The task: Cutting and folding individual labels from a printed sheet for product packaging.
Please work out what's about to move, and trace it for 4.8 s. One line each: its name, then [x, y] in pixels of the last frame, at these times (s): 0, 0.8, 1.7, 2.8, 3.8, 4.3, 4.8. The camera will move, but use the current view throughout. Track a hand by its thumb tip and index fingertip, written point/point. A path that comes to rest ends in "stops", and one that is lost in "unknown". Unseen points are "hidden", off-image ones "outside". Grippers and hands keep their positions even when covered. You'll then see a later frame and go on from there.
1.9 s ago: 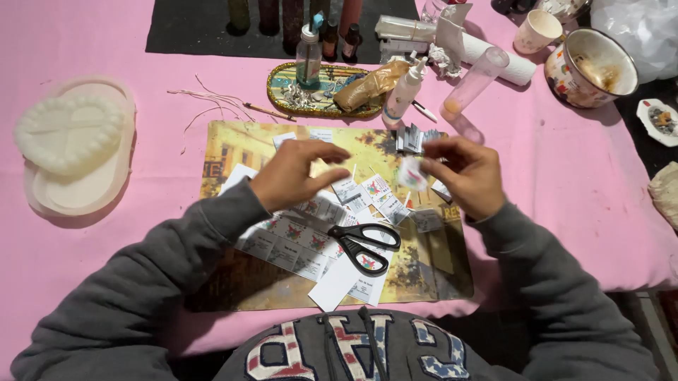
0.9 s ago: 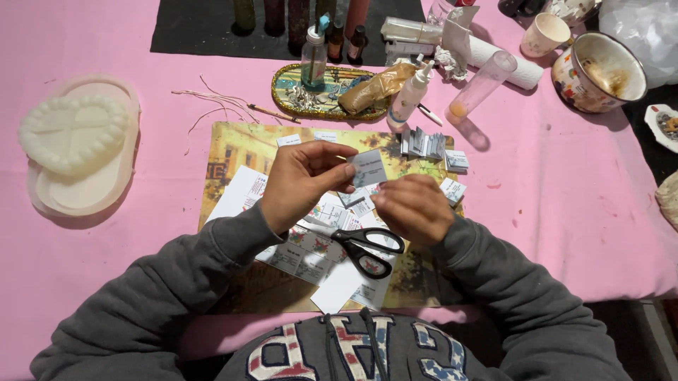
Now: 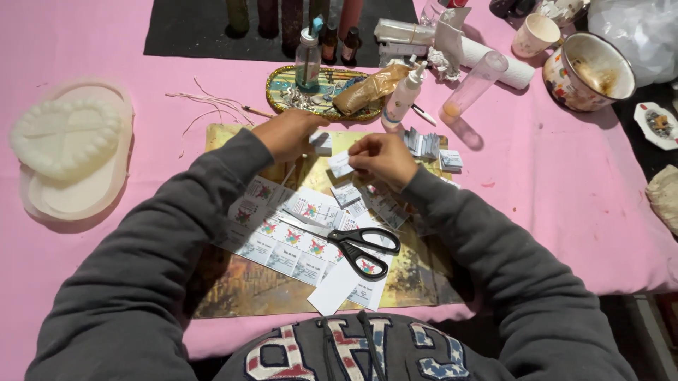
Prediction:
folded paper label: [340, 164] [326, 135] [312, 134] stops
folded paper label: hidden hidden [434, 192] [296, 119] [254, 131] [230, 137] [230, 137]
folded paper label: [450, 160] [450, 160] [450, 160] hidden [448, 158] [363, 161] [343, 157]
left hand: [312, 150]/[327, 122] [319, 153]/[314, 141] [301, 133]/[295, 123] [287, 121]/[300, 102] [297, 142]/[287, 135] [357, 178]/[359, 166] [339, 169]/[342, 165]
right hand: [350, 159]/[350, 154] [333, 139]/[337, 131] [439, 185]/[446, 172] [392, 144]/[388, 138] [445, 170]/[448, 150] [365, 180]/[367, 144] [352, 175]/[361, 139]

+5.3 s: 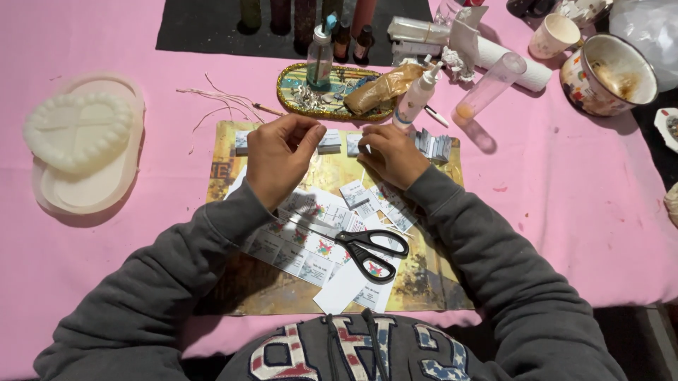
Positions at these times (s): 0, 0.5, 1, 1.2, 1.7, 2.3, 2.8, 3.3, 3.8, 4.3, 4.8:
folded paper label: [355, 194] [354, 189] [353, 185] [354, 185] [322, 168] [276, 144] [269, 139] [283, 138] stops
stack of folded labels: [441, 148] [441, 148] [441, 148] [441, 148] [441, 148] [441, 148] [441, 148] [441, 148] [449, 143] [463, 132] [397, 176]
left hand: [322, 129]/[319, 127] [357, 206]/[357, 183] [351, 193]/[352, 167] [349, 191]/[346, 180] [316, 186]/[319, 182] [265, 154]/[265, 143] [260, 156]/[260, 154] [269, 156]/[267, 156] [317, 184]/[312, 174] [346, 188]/[339, 181] [383, 187]/[387, 175]
right hand: [361, 158]/[363, 145] [428, 159]/[433, 158] [448, 136]/[450, 130] [442, 142]/[443, 131] [415, 157]/[414, 151] [397, 179]/[393, 169] [398, 184]/[394, 173] [424, 158]/[423, 150] [443, 163]/[445, 124] [459, 145]/[461, 115] [407, 185]/[379, 132]

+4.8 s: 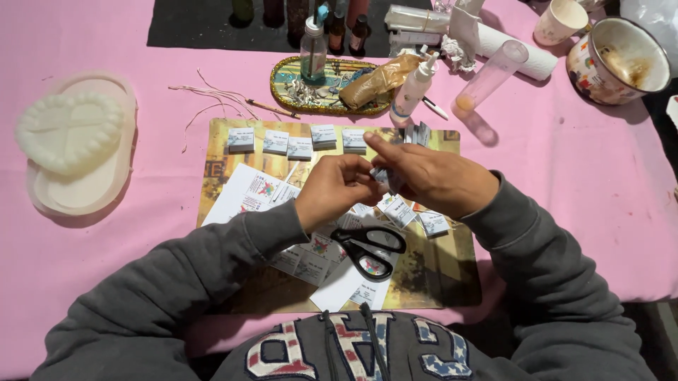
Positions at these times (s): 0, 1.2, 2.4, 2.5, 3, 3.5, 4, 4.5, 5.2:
stack of folded labels: [386, 177] [377, 144] stops
stack of folded labels: [416, 134] hidden [409, 139] [409, 140] [411, 140] [409, 142] [404, 142] [404, 145] [403, 139]
left hand: [378, 187]/[381, 176] [353, 231]/[346, 233] [343, 218]/[340, 222] [343, 218]/[340, 221] [338, 214]/[335, 217] [337, 215]/[334, 218] [336, 217]/[333, 218] [397, 161]/[386, 138] [395, 154]/[388, 134]
right hand: [400, 185]/[371, 133] [392, 136]/[386, 130] [409, 154]/[408, 125] [411, 156]/[408, 124] [445, 141]/[415, 122] [409, 160]/[411, 127] [409, 159]/[409, 126] [425, 128]/[426, 127] [413, 140]/[414, 132]

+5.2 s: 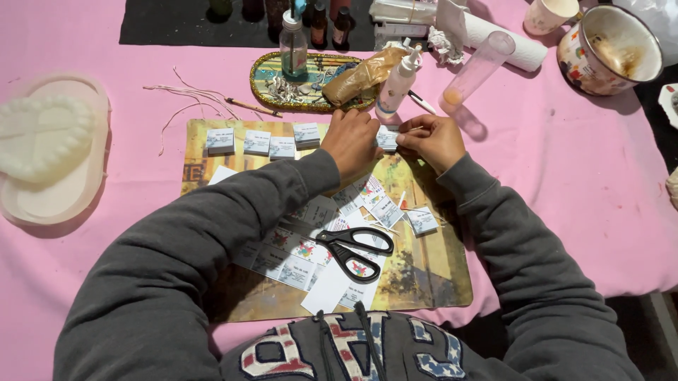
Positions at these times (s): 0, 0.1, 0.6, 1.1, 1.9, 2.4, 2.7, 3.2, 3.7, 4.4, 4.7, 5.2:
black-handled scissors: [339, 241] [339, 241] [339, 241] [339, 241] [339, 241] [339, 241] [339, 241] [334, 243] [366, 230] [349, 215] [346, 221] [354, 215]
unfolded printed label strip: [362, 194] [362, 194] [362, 194] [362, 194] [350, 206] [355, 195] [325, 157] [314, 171] [320, 177] [306, 149] [311, 155] [323, 167]
stack of folded labels: [388, 138] [388, 138] [389, 137] [376, 146] stops
left hand: [381, 153]/[373, 133] [382, 152]/[373, 134] [386, 151]/[376, 129] [350, 199]/[344, 187] [350, 221]/[340, 192] [352, 206]/[342, 182] [319, 161]/[313, 150] [303, 161]/[299, 146] [319, 187]/[319, 145] [310, 177]/[304, 142] [313, 181]/[309, 147] [323, 192]/[321, 156]
right hand: [399, 138]/[400, 131] [399, 139]/[399, 132] [403, 139]/[413, 129] [374, 194]/[378, 172] [364, 215]/[370, 195] [365, 197]/[370, 189] [360, 179]/[360, 168] [368, 260]/[352, 229] [389, 248]/[380, 220] [376, 246]/[334, 208] [359, 253]/[333, 224] [364, 251]/[338, 218]

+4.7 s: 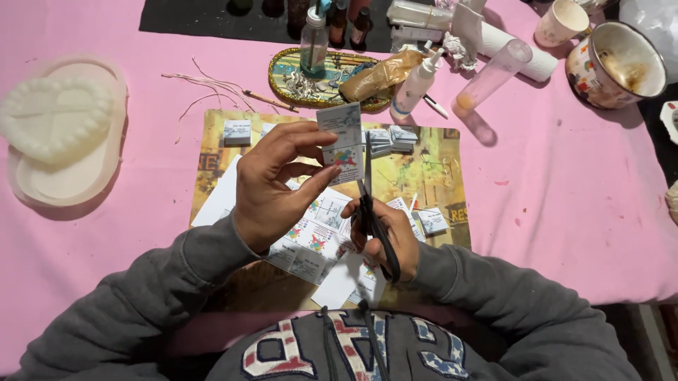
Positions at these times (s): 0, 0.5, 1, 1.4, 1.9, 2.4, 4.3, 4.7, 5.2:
unfolded printed label strip: [341, 144] [350, 156] [335, 141] [339, 144] stops
left hand: [334, 171]/[334, 137] [344, 183]/[344, 147] [331, 171]/[326, 132] [333, 171]/[330, 135] stops

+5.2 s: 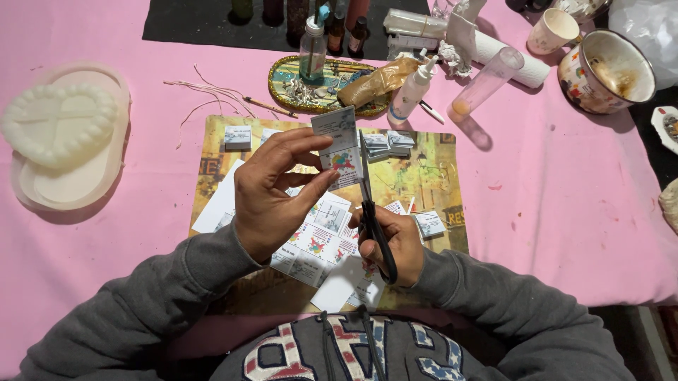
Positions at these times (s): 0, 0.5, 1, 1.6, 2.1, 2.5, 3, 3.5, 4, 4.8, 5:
black-handled scissors: [371, 212] [370, 210] [373, 210] [376, 210] [378, 213] [380, 217] [391, 207] [379, 215] stops
unfolded printed label strip: [338, 148] [338, 149] [345, 158] [352, 167] [356, 171] [361, 179] [328, 171] [333, 176] stops
left hand: [332, 177]/[329, 141] [333, 178]/[330, 141] [338, 186]/[335, 147] [344, 192]/[343, 156] [347, 199]/[348, 160] [352, 206]/[352, 169] [319, 176]/[303, 141] [326, 178]/[327, 161] [330, 182]/[331, 164] stops
right hand: [368, 249]/[352, 225] [362, 246]/[353, 229] [353, 234]/[358, 237] [354, 230]/[361, 234] [356, 231]/[360, 235] [357, 228]/[357, 230] [378, 233]/[368, 218] [385, 259]/[359, 228] stops

